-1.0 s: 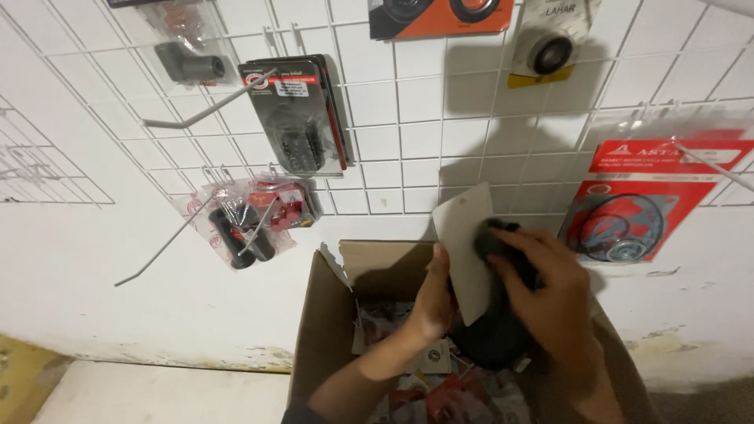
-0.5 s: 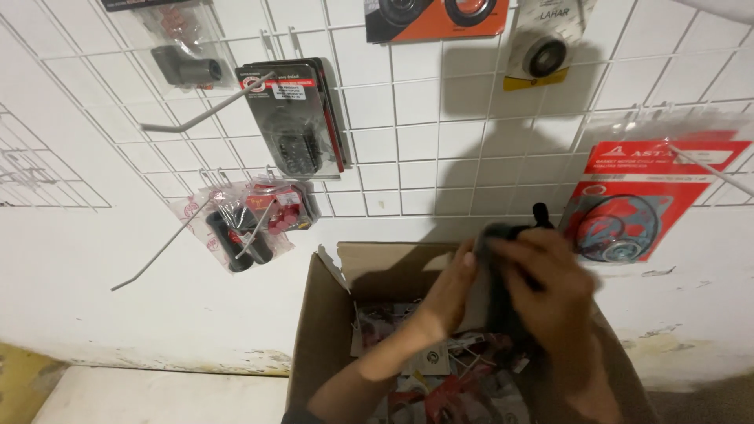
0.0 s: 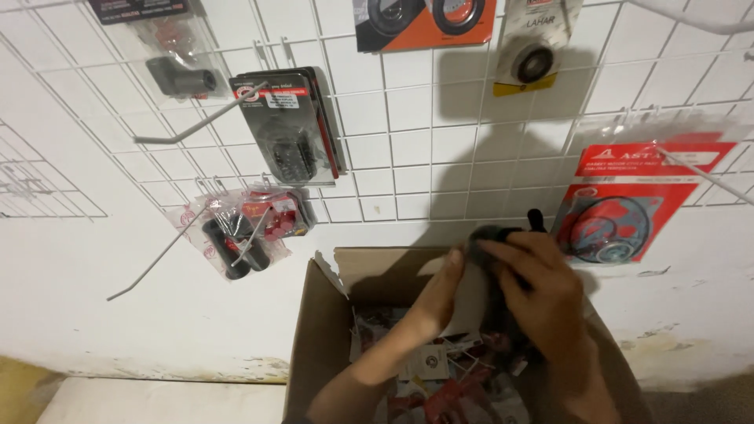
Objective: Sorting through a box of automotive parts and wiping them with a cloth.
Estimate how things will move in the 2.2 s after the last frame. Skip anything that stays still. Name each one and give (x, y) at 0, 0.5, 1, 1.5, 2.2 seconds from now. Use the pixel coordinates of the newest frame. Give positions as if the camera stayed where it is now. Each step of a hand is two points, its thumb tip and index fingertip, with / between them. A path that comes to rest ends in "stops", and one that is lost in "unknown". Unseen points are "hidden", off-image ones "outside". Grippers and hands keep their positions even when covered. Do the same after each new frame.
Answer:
white-backed part package: (469, 297) (476, 278) (446, 246) (442, 246) (450, 253)
dark wiping cloth: (498, 304) (506, 304) (471, 326) (487, 350) (467, 341)
left hand: (454, 259)/(470, 241) (467, 260)/(488, 240) (419, 239)/(430, 208) (411, 241)/(430, 208) (410, 245)/(437, 226)
right hand: (498, 269)/(488, 241) (507, 264)/(503, 236) (459, 313)/(440, 295) (464, 322)/(445, 308) (467, 315)/(448, 296)

